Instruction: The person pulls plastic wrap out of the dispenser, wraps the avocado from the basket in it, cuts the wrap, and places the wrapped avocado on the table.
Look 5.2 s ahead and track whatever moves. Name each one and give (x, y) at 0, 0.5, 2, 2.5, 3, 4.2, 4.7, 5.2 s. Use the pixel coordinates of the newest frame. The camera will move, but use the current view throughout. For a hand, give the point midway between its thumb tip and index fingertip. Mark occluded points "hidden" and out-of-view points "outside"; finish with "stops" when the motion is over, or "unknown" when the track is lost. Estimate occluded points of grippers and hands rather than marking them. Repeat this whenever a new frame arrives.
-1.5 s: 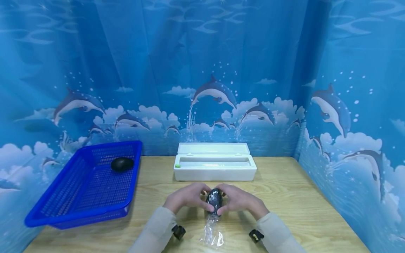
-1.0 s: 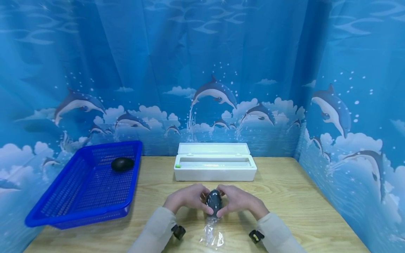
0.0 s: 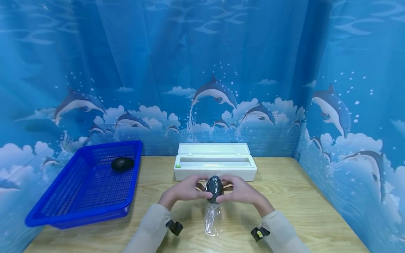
avocado in plastic wrap: (215, 188) (214, 186) (215, 179) (216, 188) (216, 196) (213, 208) stops
left hand: (213, 191) (212, 189) (210, 173) (210, 181) (211, 187) (211, 190) (208, 186) (211, 193)
right hand: (215, 191) (215, 189) (215, 180) (217, 185) (217, 186) (215, 189) (218, 185) (215, 191)

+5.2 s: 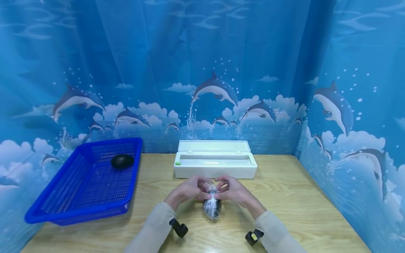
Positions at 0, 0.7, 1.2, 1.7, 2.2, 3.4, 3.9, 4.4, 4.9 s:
left hand: (211, 190) (210, 194) (212, 192) (212, 194) (212, 198) stops
right hand: (215, 189) (214, 197) (217, 198) (218, 198) (216, 198) (215, 201) (217, 196) (219, 200) (220, 200)

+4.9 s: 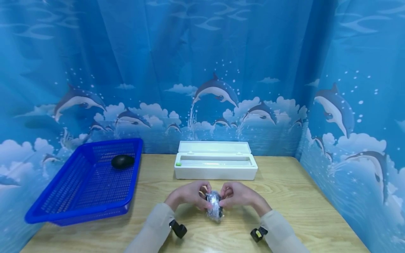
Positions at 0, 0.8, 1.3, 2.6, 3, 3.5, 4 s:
avocado in plastic wrap: (215, 205) (213, 186) (217, 181) (229, 177) (240, 179) (258, 180) (278, 184)
left hand: (210, 201) (210, 179) (216, 176) (226, 171) (239, 175) (255, 177) (273, 181)
right hand: (220, 201) (214, 184) (218, 178) (230, 172) (241, 175) (260, 175) (279, 176)

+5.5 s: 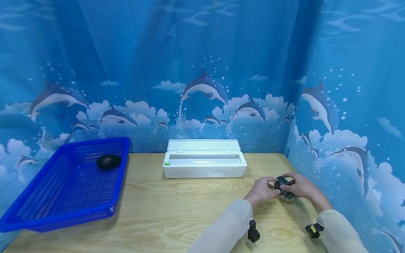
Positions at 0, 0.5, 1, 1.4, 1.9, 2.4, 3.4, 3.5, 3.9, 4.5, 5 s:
left hand: (279, 186) (273, 189) (273, 188) (273, 187) (276, 189) (274, 190) (269, 186) (268, 184) (257, 176) (221, 163) (192, 156)
right hand: (281, 181) (275, 184) (280, 177) (284, 177) (283, 179) (278, 181) (281, 177) (281, 176) (275, 167) (247, 161) (237, 158)

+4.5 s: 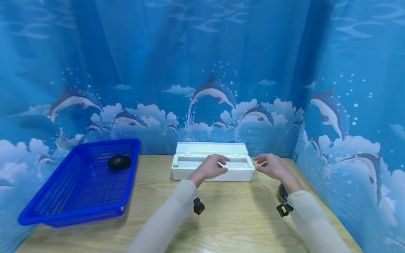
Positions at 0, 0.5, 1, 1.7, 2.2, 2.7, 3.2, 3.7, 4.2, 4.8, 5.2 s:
clear plastic wrap sheet: hidden (217, 165) (216, 164) (216, 163) (216, 162) (215, 159) (216, 157) (216, 152) (216, 148) (216, 144) (217, 141)
left hand: (229, 166) (200, 158) (194, 157) (189, 162) (189, 156) (188, 152) (187, 148) (187, 141) (187, 135) (187, 126) (186, 120)
right hand: (255, 165) (244, 162) (242, 163) (245, 157) (244, 155) (245, 149) (247, 147) (249, 141) (251, 135) (254, 127) (255, 122)

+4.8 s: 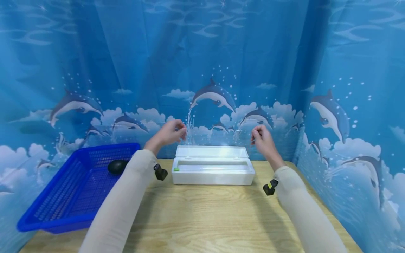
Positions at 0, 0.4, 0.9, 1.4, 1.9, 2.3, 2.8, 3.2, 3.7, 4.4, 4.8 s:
clear plastic wrap sheet: (216, 148) (217, 145) (218, 141) (218, 138) (217, 138) (219, 143) (220, 159) (219, 175) (217, 192) (217, 203) (216, 203)
left hand: (187, 130) (186, 124) (185, 117) (185, 112) (184, 114) (184, 123) (183, 151) (181, 176) (179, 218) (181, 233) (181, 239)
right hand: (254, 131) (255, 125) (257, 119) (258, 113) (260, 114) (263, 127) (267, 152) (262, 174) (254, 203) (254, 216) (252, 223)

